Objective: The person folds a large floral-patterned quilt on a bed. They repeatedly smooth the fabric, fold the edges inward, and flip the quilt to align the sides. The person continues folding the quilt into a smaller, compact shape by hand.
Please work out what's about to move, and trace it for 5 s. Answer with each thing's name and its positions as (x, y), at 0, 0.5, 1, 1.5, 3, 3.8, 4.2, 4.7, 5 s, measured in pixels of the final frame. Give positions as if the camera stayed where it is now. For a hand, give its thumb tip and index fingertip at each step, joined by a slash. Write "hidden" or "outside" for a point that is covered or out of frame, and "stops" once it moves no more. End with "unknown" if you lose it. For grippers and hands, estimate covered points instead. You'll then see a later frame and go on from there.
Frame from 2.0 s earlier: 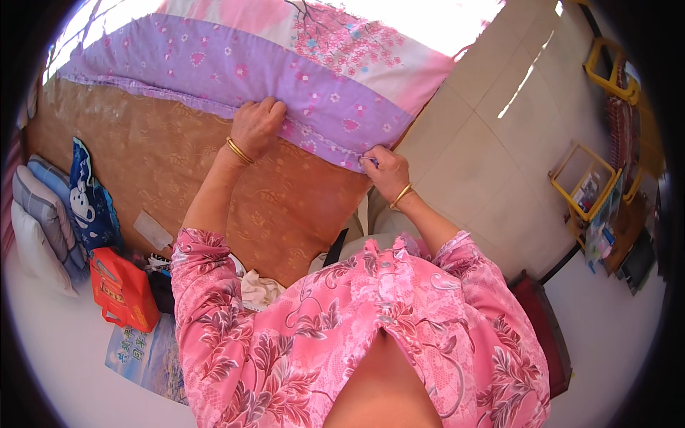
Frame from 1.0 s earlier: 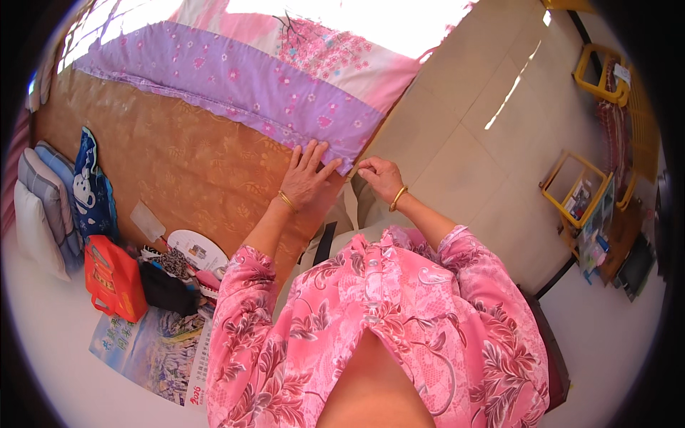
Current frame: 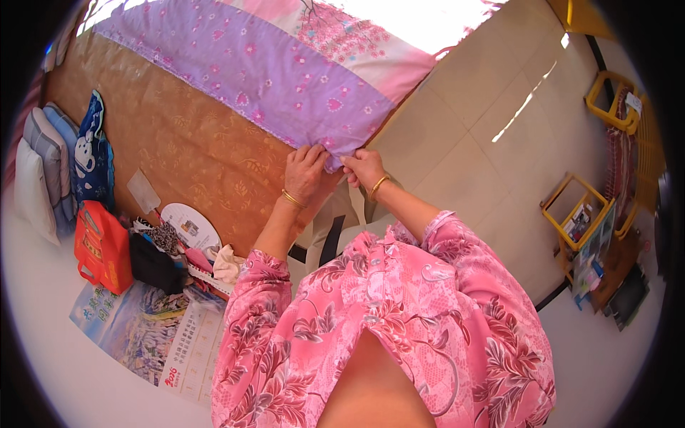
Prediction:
pink and purple floral quilt: (300, 37) (303, 37) (301, 39) (308, 37) (331, 2) outside outside outside outside
left hand: (325, 167)/(329, 154) (324, 166)/(332, 146) (324, 169)/(330, 156) (328, 156)/(331, 149) (282, 99)/(286, 91) (244, 81)/(246, 77) (207, 61)/(209, 58) (215, 52)/(189, 38) (221, 61)/(193, 66)
right hand: (341, 157)/(344, 166) (334, 163)/(337, 172) (343, 173)/(346, 179) (336, 173)/(342, 150) (357, 151)/(362, 152) (298, 118)/(307, 125) (296, 124)/(308, 130) (297, 111)/(314, 134) (301, 117)/(319, 138)

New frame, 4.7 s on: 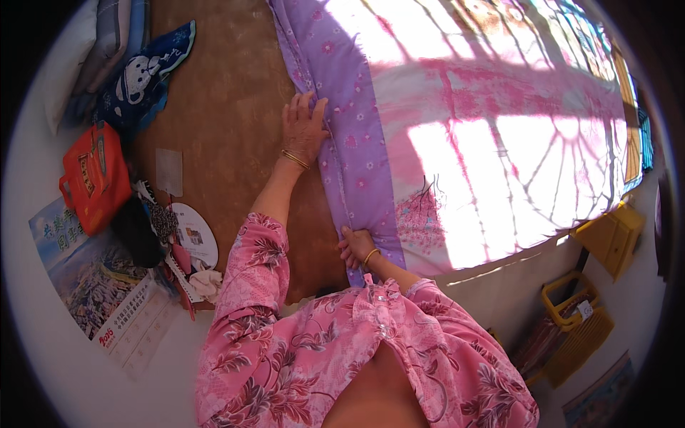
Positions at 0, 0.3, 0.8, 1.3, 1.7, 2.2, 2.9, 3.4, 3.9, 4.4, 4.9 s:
pink and purple floral quilt: (455, 91) (444, 85) (450, 81) (465, 71) (474, 84) (497, 110) (497, 96) (498, 95) (488, 100) (497, 79) (526, 90)
left hand: (327, 128)/(322, 98) (325, 138)/(300, 117) (324, 135)/(323, 132) (320, 152)/(322, 148) (334, 199)/(339, 191) (339, 212)/(338, 206) (351, 242)/(347, 233) (342, 237)/(327, 222) (335, 244)/(324, 235) (277, 250)/(277, 249) (238, 175)/(243, 170)
right hand: (344, 225)/(341, 246) (342, 229)/(342, 250) (340, 231)/(339, 250) (333, 226)/(333, 242) (331, 218)/(332, 232) (336, 244)/(338, 234) (421, 253)/(419, 250) (493, 229)/(488, 234) (523, 229)/(513, 230) (568, 209)/(560, 210) (574, 217)/(564, 209)

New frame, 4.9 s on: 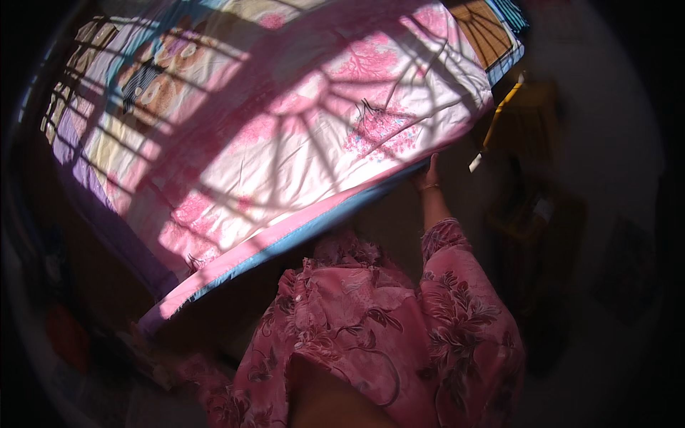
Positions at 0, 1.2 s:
pink and purple floral quilt: (257, 96) (197, 90)
left hand: (124, 303)/(127, 297) (113, 326)/(110, 320)
right hand: (436, 154)/(421, 153) (421, 19)/(426, 7)

